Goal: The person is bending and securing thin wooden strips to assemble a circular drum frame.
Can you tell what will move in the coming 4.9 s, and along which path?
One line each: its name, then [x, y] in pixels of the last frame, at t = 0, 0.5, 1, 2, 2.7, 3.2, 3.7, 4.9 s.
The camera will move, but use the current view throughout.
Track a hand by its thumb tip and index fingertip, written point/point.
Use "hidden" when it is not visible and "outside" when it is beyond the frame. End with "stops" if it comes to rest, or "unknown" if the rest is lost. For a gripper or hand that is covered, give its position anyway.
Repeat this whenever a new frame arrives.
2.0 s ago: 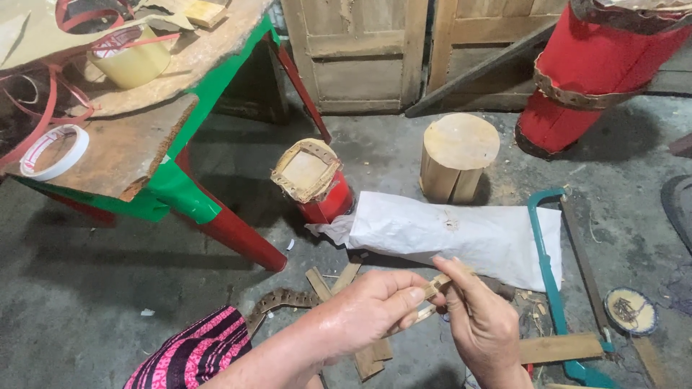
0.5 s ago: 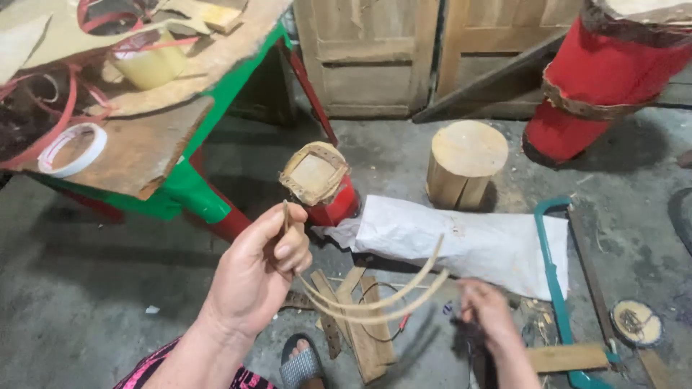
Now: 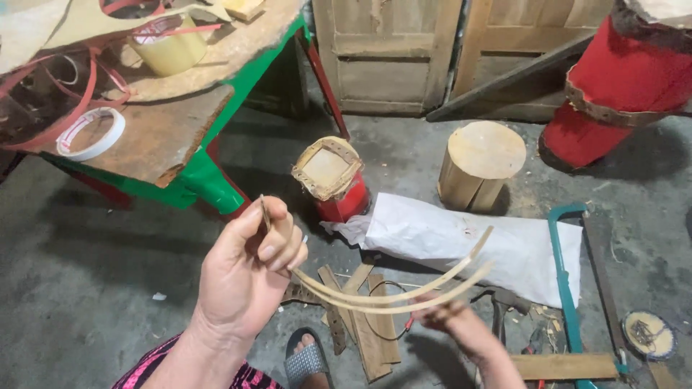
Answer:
thin curved bamboo strips: [368, 305] [372, 287] [395, 295] [417, 315] [416, 319] [415, 337] [415, 333] [395, 340]
left hand: [260, 206]/[282, 216] [255, 217]/[273, 230] [291, 228]/[314, 232] [359, 275]/[389, 270] [343, 258]/[370, 244] [343, 255]/[369, 237] [344, 253]/[368, 237] [395, 342]/[421, 290]
right hand: [427, 307]/[417, 306] [484, 260]/[461, 244] [470, 264]/[452, 255] [487, 264]/[461, 253] [524, 263]/[509, 238] [524, 260]/[508, 242] [527, 258]/[509, 257] [401, 345]/[389, 348]

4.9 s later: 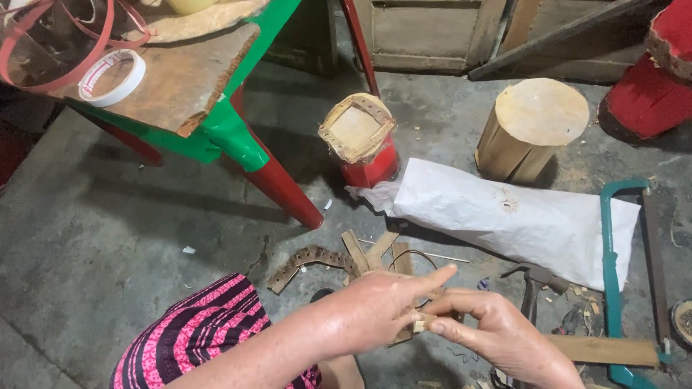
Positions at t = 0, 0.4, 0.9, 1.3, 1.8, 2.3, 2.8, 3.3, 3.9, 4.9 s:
thin curved bamboo strips: [422, 316] [415, 301] [414, 301] [427, 296] [451, 297] [449, 296] [449, 302] [449, 301] [449, 292] [442, 273]
left hand: [422, 318]/[454, 267] [419, 324]/[455, 271] [415, 313]/[453, 268] [422, 312]/[411, 290] [447, 297]/[426, 291] [438, 291]/[445, 288] [434, 299]/[441, 294] [435, 298]/[447, 293] [438, 286]/[448, 290] [414, 227]/[424, 224]
right hand: [427, 321]/[413, 323] [428, 321]/[419, 328] [428, 317]/[419, 325] [443, 313]/[436, 321] [470, 301]/[460, 311] [478, 294]/[468, 308] [467, 301]/[459, 312] [472, 298]/[467, 315] [479, 295]/[474, 311] [510, 282]/[502, 299]

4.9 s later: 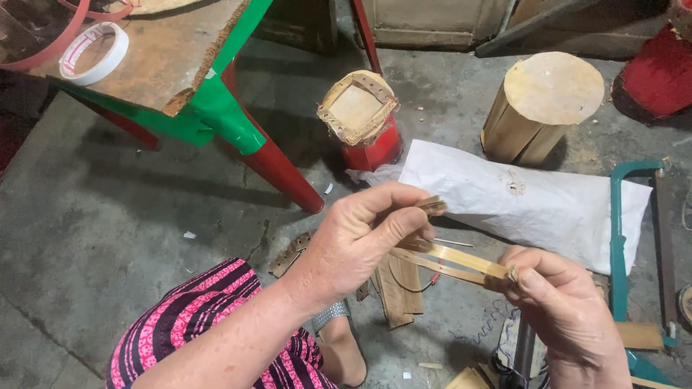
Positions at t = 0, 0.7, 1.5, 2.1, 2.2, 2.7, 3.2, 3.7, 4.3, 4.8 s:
thin curved bamboo strips: [449, 260] [456, 261] [473, 283] [466, 281] [457, 283] [454, 294] [447, 304] [433, 289] [444, 259] [429, 302]
left hand: [420, 213]/[431, 210] [419, 227]/[429, 230] [457, 291]/[468, 291] [453, 277]/[474, 258] [446, 286]/[455, 278] [446, 298]/[422, 330] [439, 302]/[423, 329] [434, 317]/[414, 328] [421, 237]/[406, 271] [395, 264]/[386, 292]
right hand: [520, 270]/[511, 287] [530, 268]/[522, 286] [502, 278]/[492, 295] [492, 277]/[483, 292] [484, 282]/[476, 296] [484, 293]/[483, 301] [457, 306]/[446, 299] [455, 312]/[446, 317] [553, 240]/[517, 223] [483, 241]/[448, 273]

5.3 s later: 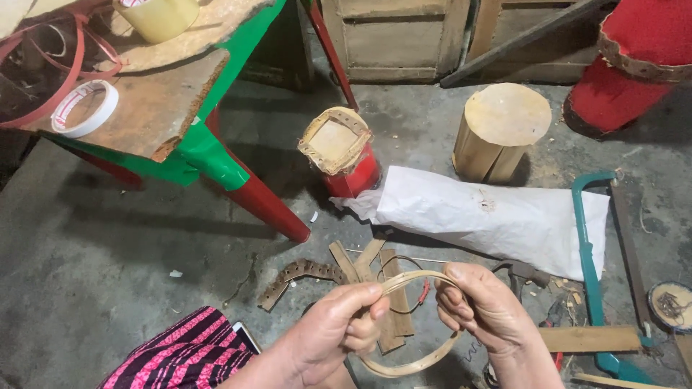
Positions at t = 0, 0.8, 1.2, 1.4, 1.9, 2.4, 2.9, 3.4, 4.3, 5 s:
thin curved bamboo strips: [409, 322] [416, 328] [410, 290] [361, 208] [373, 179] [442, 244] [465, 275] [471, 276] [465, 283] [467, 283]
left hand: [379, 288]/[374, 315] [403, 306]/[400, 335] [387, 307]/[383, 333] [330, 234]/[335, 266] [352, 222]/[362, 249] [421, 221]/[420, 254] [450, 238]/[446, 269] [457, 244]/[455, 266] [461, 254]/[457, 278] [461, 256]/[460, 283]
right hand: [444, 267]/[456, 301] [444, 276]/[429, 296] [467, 278]/[453, 264] [512, 296]/[510, 294] [458, 371]/[461, 363] [498, 254]/[496, 261] [522, 253]/[509, 241] [521, 252]/[508, 246] [502, 261]/[497, 252] [502, 263]/[498, 251]

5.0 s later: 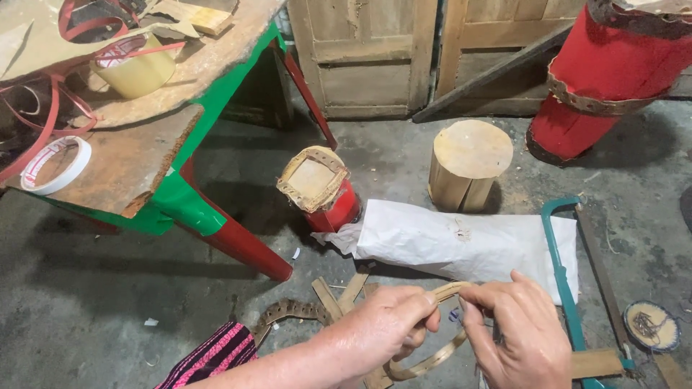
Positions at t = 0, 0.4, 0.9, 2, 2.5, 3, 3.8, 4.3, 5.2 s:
thin curved bamboo strips: [437, 326] [438, 325] [437, 328] [435, 328] [434, 327] [435, 331] [443, 308] [446, 303] [447, 302]
left hand: [429, 300]/[430, 327] [434, 297]/[432, 328] [432, 299]/[431, 328] [433, 298]/[429, 331] [432, 297]/[426, 331] [429, 300]/[429, 327] [439, 301]/[420, 336] [442, 298]/[411, 333] [442, 300]/[412, 333]
right hand: [468, 305]/[463, 293] [466, 302]/[462, 305] [466, 303]/[460, 303] [461, 314]/[451, 310] [458, 314]/[450, 306] [476, 310]/[468, 297] [462, 322]/[458, 290] stops

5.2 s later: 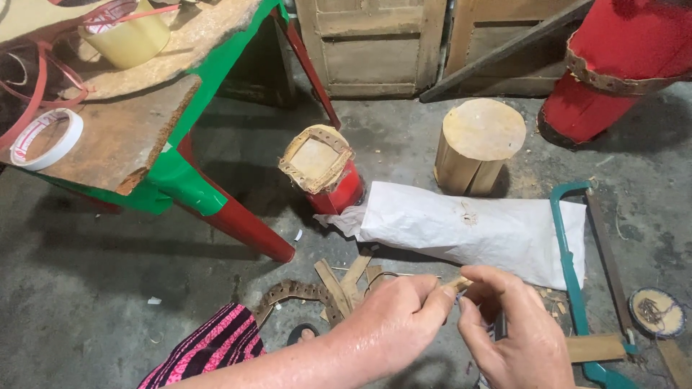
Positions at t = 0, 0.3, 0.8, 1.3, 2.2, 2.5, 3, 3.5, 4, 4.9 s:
thin curved bamboo strips: [456, 286] [452, 285] [467, 281] [447, 318] [416, 317] [423, 313] [422, 323] [413, 319] [421, 317] [432, 304]
left hand: [452, 284]/[420, 318] [449, 283]/[422, 317] [444, 292]/[435, 323] [442, 327]/[431, 343] [398, 325]/[422, 345] [416, 322]/[414, 334] [412, 324]/[387, 349] [406, 319]/[374, 341] [420, 314]/[403, 346] [422, 297]/[407, 333]
right hand: [466, 307]/[466, 271] [456, 301]/[464, 270] [491, 291]/[489, 267] [458, 309]/[444, 333] [428, 302]/[429, 333] [441, 300]/[452, 326] [437, 316]/[442, 335] [429, 316]/[417, 316] [426, 319]/[418, 315] [455, 305]/[431, 282]

